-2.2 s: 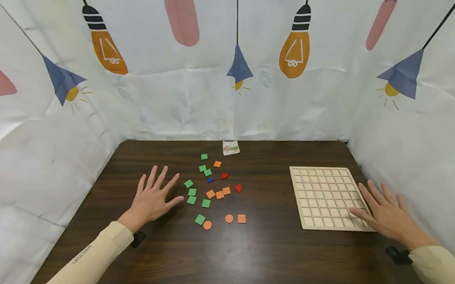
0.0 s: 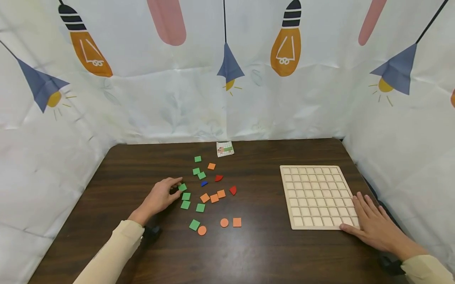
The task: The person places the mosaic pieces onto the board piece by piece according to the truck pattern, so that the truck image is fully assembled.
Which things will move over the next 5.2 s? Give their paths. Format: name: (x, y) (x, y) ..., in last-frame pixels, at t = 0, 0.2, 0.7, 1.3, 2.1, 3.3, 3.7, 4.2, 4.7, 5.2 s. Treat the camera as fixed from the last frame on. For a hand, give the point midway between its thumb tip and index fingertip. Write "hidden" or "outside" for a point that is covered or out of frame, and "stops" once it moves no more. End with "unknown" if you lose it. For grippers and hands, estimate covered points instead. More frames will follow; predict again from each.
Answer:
green square tile: (183, 188) (181, 187) (186, 184) (206, 179) (238, 179) (284, 182) (294, 182) (300, 184) (303, 186) (306, 189)
left hand: (172, 186) (171, 187) (177, 186) (198, 181) (232, 181) (279, 183) (289, 183) (296, 184) (299, 186) (302, 189)
right hand: (344, 211) (342, 211) (337, 212) (329, 211) (316, 210) (303, 208) (302, 209) unknown

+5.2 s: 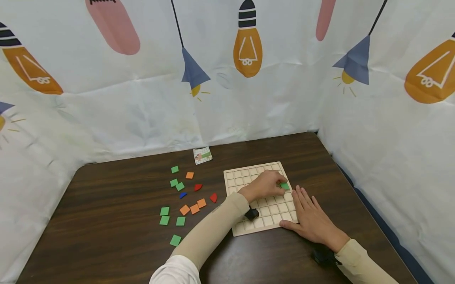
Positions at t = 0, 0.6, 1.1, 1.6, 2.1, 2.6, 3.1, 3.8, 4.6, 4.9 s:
left hand: (280, 187) (280, 188) (281, 189) (275, 186) (254, 182) (216, 172) (185, 173) (167, 181) (163, 182) (162, 182)

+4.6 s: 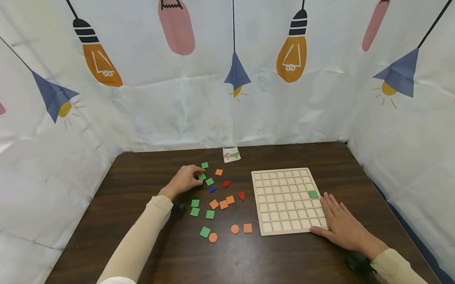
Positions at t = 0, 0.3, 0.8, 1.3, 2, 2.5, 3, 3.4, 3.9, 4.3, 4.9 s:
green square tile: (202, 177) (202, 175) (205, 175) (212, 175) (223, 175) (233, 176) (249, 179) (264, 182) (284, 188) (297, 193) (310, 198)
left hand: (196, 176) (195, 176) (199, 175) (206, 176) (218, 176) (228, 177) (245, 180) (261, 184) (282, 190) (296, 194) (309, 199)

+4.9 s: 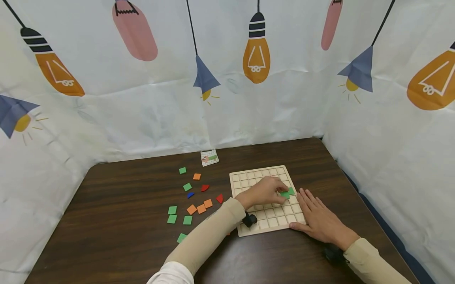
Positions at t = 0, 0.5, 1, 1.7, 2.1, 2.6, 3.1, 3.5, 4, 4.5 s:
green square tile: (285, 195) (291, 199) stops
left hand: (283, 197) (289, 201) (291, 200) (292, 202) (284, 199) (262, 194) (228, 185) (204, 179) (184, 181) (180, 185)

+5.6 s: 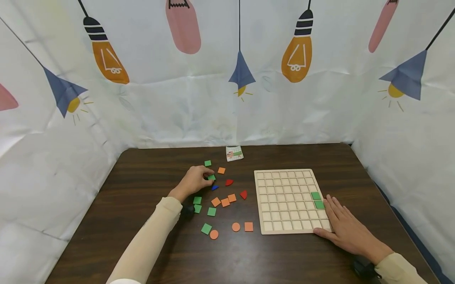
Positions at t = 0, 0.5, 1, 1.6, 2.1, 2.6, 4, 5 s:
green square tile: (211, 177) (217, 175) (230, 176) (246, 179) (260, 182) (277, 181) (302, 192) (309, 195)
left hand: (207, 178) (213, 176) (225, 177) (243, 181) (258, 183) (273, 182) (301, 192) (307, 197)

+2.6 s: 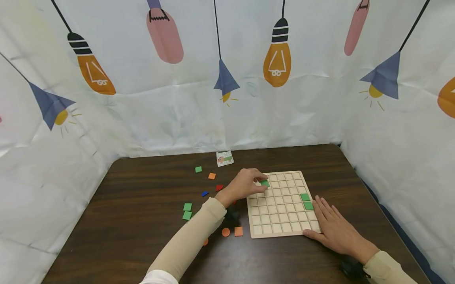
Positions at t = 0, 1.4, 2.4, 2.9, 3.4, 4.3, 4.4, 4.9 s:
green square tile: (264, 184) (290, 194) (297, 196) stops
left hand: (261, 185) (289, 194) (296, 198) (295, 198) (277, 189) (230, 175) (228, 174) (209, 169)

